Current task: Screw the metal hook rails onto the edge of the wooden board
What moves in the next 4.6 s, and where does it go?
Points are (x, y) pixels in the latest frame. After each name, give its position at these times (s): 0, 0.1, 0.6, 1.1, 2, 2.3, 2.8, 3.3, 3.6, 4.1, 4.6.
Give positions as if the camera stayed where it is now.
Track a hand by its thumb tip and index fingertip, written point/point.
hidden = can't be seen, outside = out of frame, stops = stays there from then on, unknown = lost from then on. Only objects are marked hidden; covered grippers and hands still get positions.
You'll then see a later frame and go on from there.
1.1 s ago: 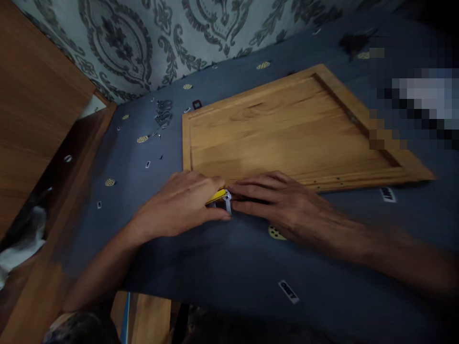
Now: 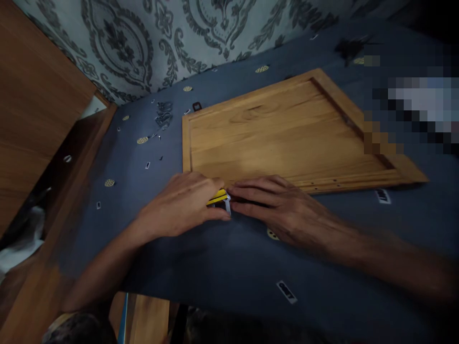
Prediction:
yellow and black screwdriver: (214, 199) (214, 199) (203, 187) (157, 150) (207, 165) (208, 164) (208, 164) (210, 164) (212, 170) (210, 166) (212, 166)
left hand: (228, 214)/(217, 200) (228, 214)/(217, 199) (223, 195)/(211, 188) unknown

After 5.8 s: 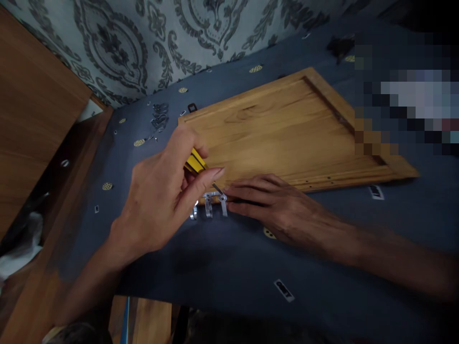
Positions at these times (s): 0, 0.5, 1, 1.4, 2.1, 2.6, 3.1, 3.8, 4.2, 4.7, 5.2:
yellow and black screwdriver: (201, 167) (203, 168) (204, 169) (197, 167) (201, 170) (206, 170) (205, 170) (204, 171) (186, 159) (196, 199) (208, 204)
left hand: (221, 168)/(203, 164) (211, 177)/(209, 161) (217, 175)/(202, 169) (208, 170)/(194, 166) (211, 172)/(197, 169) (207, 175)/(209, 163) (209, 175)/(201, 166) (212, 172)/(202, 167) (192, 160)/(187, 150) (217, 209)/(215, 175) (224, 219)/(209, 201)

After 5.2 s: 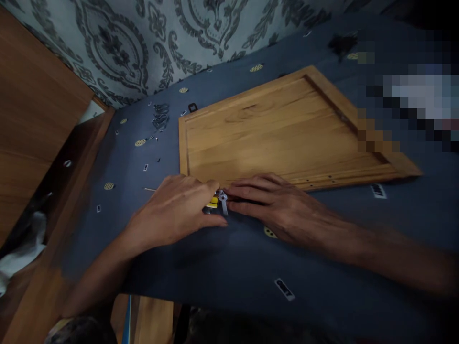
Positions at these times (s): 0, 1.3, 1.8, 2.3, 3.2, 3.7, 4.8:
yellow and black screwdriver: (209, 204) (201, 195) (139, 154) (188, 166) (200, 169) (206, 179) (201, 169)
left hand: (224, 218)/(209, 200) (218, 207)/(209, 188) unknown

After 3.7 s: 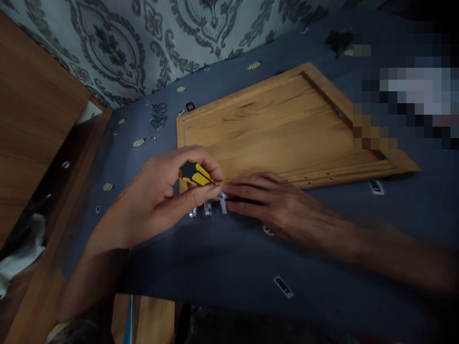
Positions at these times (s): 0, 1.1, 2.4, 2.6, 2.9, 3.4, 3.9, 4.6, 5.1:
yellow and black screwdriver: (203, 178) (198, 168) (197, 165) (197, 165) (195, 167) (194, 168) (195, 169) (192, 169) (196, 171)
left hand: (226, 186)/(219, 184) (220, 172)/(209, 174) (228, 172)/(208, 174) (234, 175)/(207, 175) (234, 173)/(203, 174) (232, 174)/(203, 171) (223, 179)/(205, 172) (217, 173)/(204, 173) (219, 178)/(204, 174)

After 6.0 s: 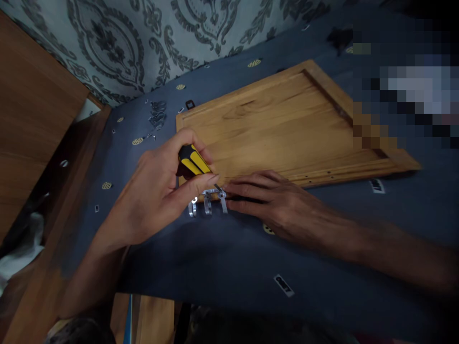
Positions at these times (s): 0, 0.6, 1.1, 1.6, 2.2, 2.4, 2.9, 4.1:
yellow and black screwdriver: (199, 166) (186, 161) (195, 166) (179, 164) (211, 199) (212, 200) (210, 202) (208, 208)
left hand: (216, 177)/(206, 165) (209, 166)/(194, 161) (214, 173)/(202, 166) (193, 162)/(199, 158) (229, 220)/(212, 196) (227, 216)/(214, 198) (226, 217)/(217, 196) (222, 218)/(217, 196)

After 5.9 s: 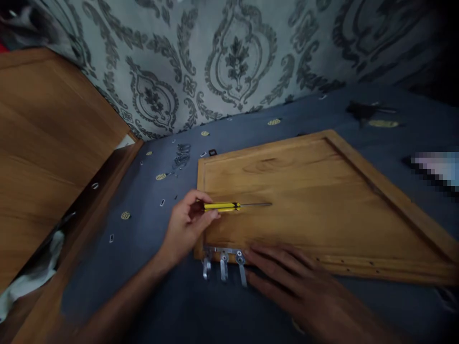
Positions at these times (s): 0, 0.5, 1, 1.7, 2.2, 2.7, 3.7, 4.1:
small metal screw: (175, 197) hidden hidden (202, 213) (234, 251) (236, 249) (234, 253) hidden
left hand: (217, 206)/(212, 204) (175, 176)/(171, 169) (176, 197)/(173, 190) (198, 213)/(195, 214) (233, 251)/(227, 256) (238, 252)/(227, 258) (235, 250)/(233, 256) (239, 257)/(236, 264)
right hand: (283, 280)/(241, 276) (279, 280)/(239, 272) (281, 283)/(239, 274) (271, 283)/(241, 275) stops

